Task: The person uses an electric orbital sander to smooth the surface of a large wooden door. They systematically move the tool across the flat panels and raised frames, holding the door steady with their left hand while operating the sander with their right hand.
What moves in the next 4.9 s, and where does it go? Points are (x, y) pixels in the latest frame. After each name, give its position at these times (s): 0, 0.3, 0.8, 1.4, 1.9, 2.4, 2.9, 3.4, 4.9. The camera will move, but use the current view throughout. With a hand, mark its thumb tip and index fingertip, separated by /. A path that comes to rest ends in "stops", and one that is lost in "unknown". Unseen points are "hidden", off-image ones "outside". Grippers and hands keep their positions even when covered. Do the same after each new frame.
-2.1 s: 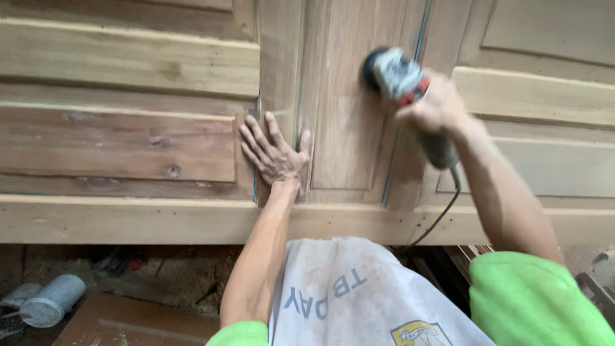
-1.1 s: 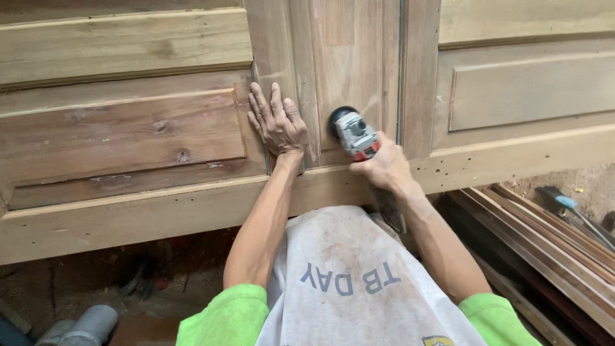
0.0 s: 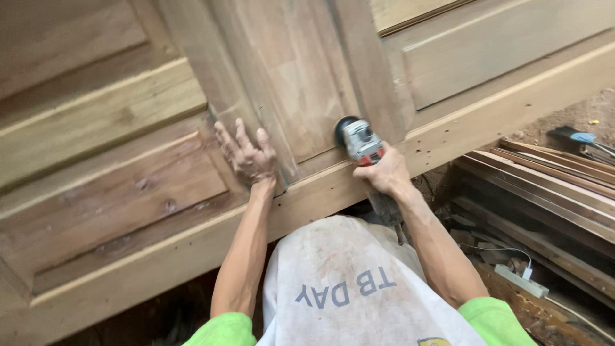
grey and red corded electric sander: (371, 160) (359, 159) (439, 104) (598, 28) (506, 37) (470, 60) (602, 14) (603, 23) (578, 57)
left hand: (260, 133)/(239, 122) (265, 134)/(245, 122) (356, 123)/(341, 106) (397, 95)/(381, 78) (390, 92)/(377, 77) (401, 84)/(380, 69) (408, 63)/(369, 56) (400, 62)/(370, 54) (420, 66)/(385, 56)
right hand: (354, 175)/(368, 154) (349, 174)/(362, 149) (432, 112)/(441, 97) (588, 35)/(586, 30) (499, 47)/(503, 28) (466, 71)/(468, 51) (593, 17)/(593, 16) (592, 26)/(591, 26) (573, 60)/(568, 54)

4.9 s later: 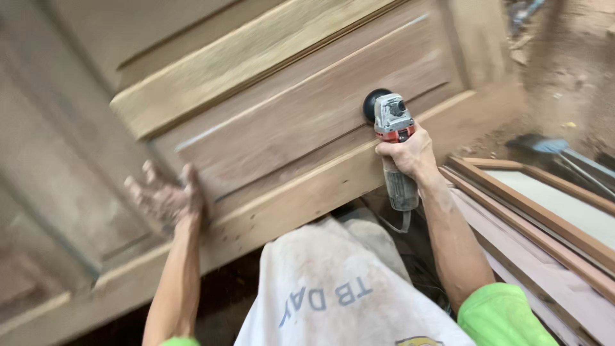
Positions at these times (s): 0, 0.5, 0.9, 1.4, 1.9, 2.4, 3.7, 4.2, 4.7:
grey and red corded electric sander: (397, 138) (260, 188) (244, 176) (240, 198) (404, 119) (270, 168) (171, 60) outside outside
left hand: (192, 170)/(146, 167) (174, 164)/(159, 150) (176, 165)/(160, 150) (178, 163)/(159, 150) (205, 153)/(144, 146) (201, 153)/(146, 147) (183, 142)/(137, 143) (188, 144)/(145, 148) (186, 145)/(143, 153)
right hand: (381, 147)/(394, 130) (251, 207)/(268, 175) (228, 195)/(248, 163) (233, 216)/(249, 183) (382, 123)/(397, 111) (261, 185)/(281, 155) (153, 75)/(185, 40) outside outside

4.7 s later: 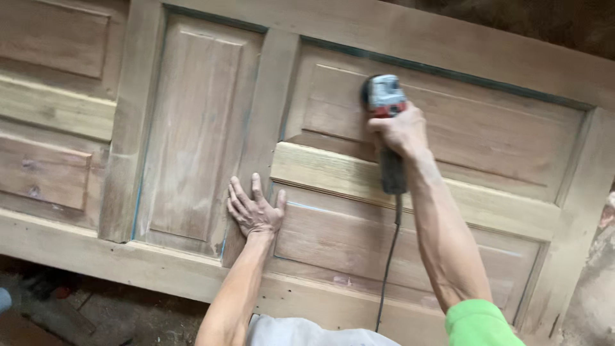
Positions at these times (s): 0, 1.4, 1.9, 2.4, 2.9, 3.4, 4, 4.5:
grey and red corded electric sander: (387, 118) (529, 171) (566, 222) (411, 156) (515, 219) (541, 228) (368, 152) (330, 110)
right hand: (373, 126)/(393, 110) (510, 169)/(525, 171) (548, 217)/(553, 218) (393, 162)/(422, 153) (496, 220)/(511, 217) (528, 225)/(531, 226) (351, 157)/(370, 147) (315, 117)/(327, 111)

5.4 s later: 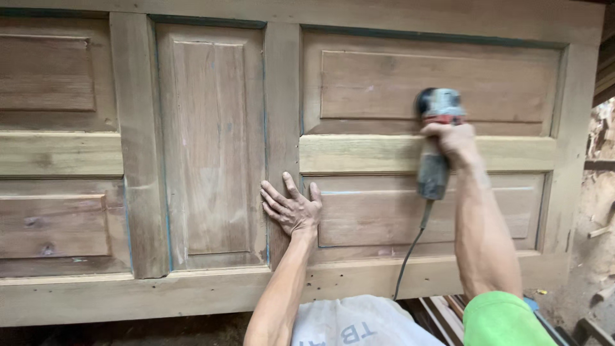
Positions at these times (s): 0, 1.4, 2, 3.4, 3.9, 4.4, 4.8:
grey and red corded electric sander: (438, 128) (446, 187) (559, 195) (524, 283) (469, 293) (518, 270) (522, 262)
left hand: (312, 184)/(283, 173) (342, 188)/(318, 164) (391, 200)/(377, 173) (389, 189)/(379, 167) (390, 215)/(390, 187) (407, 223)/(404, 189) (432, 219)/(425, 182)
right hand: (424, 128)/(429, 122) (438, 194)/(451, 181) (553, 192)/(552, 191) (519, 281)/(513, 278) (468, 304)/(468, 290) (517, 271)/(514, 267) (514, 261)/(511, 257)

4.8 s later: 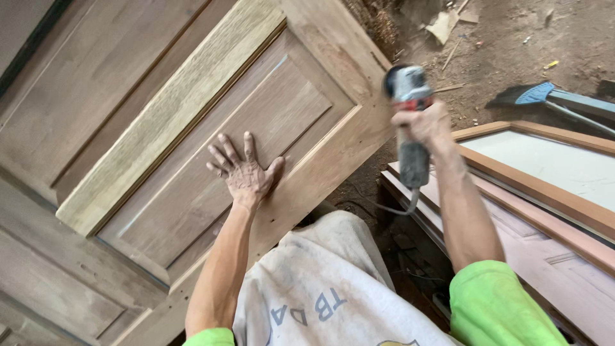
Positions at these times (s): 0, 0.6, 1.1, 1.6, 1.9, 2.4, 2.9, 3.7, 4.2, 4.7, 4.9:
grey and red corded electric sander: (412, 111) (410, 107) (425, 114) (400, 151) (438, 139) (419, 136) (391, 151) (415, 124) (368, 195) (316, 244) (234, 312)
left hand: (281, 161)/(246, 134) (284, 160)/(249, 134) (284, 159)/(249, 129) (288, 160)/(253, 128) (285, 161)/(249, 129) (285, 157)/(250, 128) (257, 178)/(223, 155) (259, 176)/(224, 157) (247, 180)/(208, 161) (235, 307)/(199, 304) (199, 341)/(164, 345)
right hand: (393, 124)/(403, 112) (389, 122)/(398, 115) (412, 125)/(417, 118) (389, 161)/(405, 143) (422, 145)/(427, 138) (403, 144)/(412, 136) (377, 169)/(395, 142) (401, 137)/(413, 123) (358, 207)/(370, 182) (305, 253)/(307, 231) (230, 329)/(229, 299)

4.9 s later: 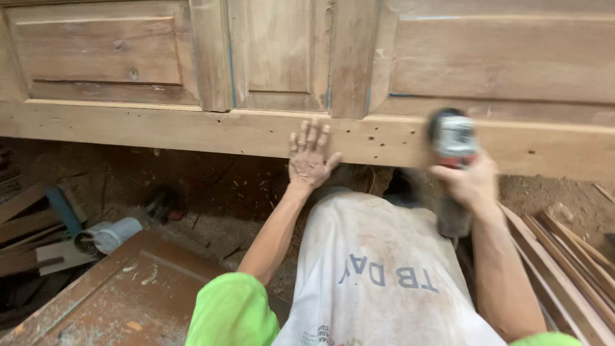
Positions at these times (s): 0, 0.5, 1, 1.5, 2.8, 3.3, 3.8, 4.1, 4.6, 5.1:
grey and red corded electric sander: (455, 163) (328, 145) (477, 163) (282, 152) (269, 149) (138, 101) (192, 114) (148, 111) (198, 89) (175, 117)
left hand: (338, 155)/(325, 125) (274, 126)/(255, 104) (280, 127)/(251, 104) (234, 123)/(202, 101) (184, 103)/(177, 81) (123, 64)/(107, 41) (117, 62)/(100, 39) (122, 71)/(101, 46) (134, 72)/(109, 47) (150, 79)/(126, 55)
right hand: (433, 170)/(454, 151) (317, 159)/(342, 140) (457, 159)/(470, 154) (268, 163)/(293, 139) (250, 145)/(277, 146) (123, 109)/(156, 100) (174, 110)/(202, 112) (130, 119)/(163, 110) (180, 95)/(207, 89) (163, 125)/(184, 112)

